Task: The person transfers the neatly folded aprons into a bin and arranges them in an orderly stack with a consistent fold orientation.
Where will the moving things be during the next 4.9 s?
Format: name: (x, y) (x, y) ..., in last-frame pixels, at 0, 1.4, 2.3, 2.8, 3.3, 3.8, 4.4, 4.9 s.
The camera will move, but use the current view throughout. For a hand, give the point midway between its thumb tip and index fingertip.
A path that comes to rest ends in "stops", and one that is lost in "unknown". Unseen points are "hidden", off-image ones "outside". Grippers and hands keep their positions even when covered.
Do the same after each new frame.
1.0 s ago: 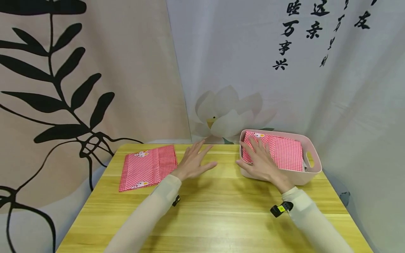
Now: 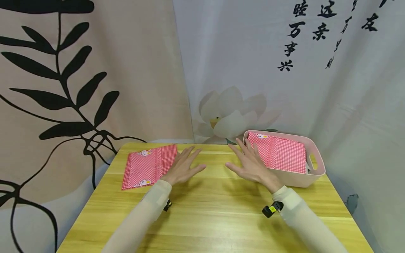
left hand: (199, 157) (178, 160) (161, 160) (151, 162) (143, 162) (141, 163) (138, 165) (139, 167)

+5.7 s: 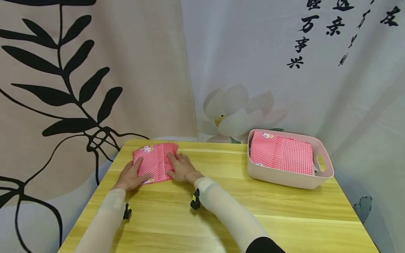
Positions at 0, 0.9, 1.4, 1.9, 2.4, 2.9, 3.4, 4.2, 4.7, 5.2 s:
folded pink checkered apron: (155, 163) (156, 164) (156, 166) (161, 164) (170, 154) (189, 147) (217, 143) (260, 141) (279, 143) (288, 145)
left hand: (142, 166) (143, 166) (139, 165) (142, 163) (150, 154) (169, 146) (195, 141) (236, 136) (253, 137) (261, 139)
right hand: (164, 162) (163, 163) (164, 163) (171, 158) (180, 149) (201, 145) (228, 142) (274, 141) (294, 142) (303, 145)

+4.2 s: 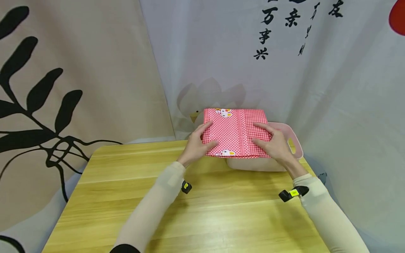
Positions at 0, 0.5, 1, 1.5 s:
folded pink checkered apron: (236, 133) (254, 133) (262, 134) (261, 135)
left hand: (213, 131) (229, 130) (237, 131) (238, 133)
right hand: (249, 131) (267, 131) (275, 132) (274, 133)

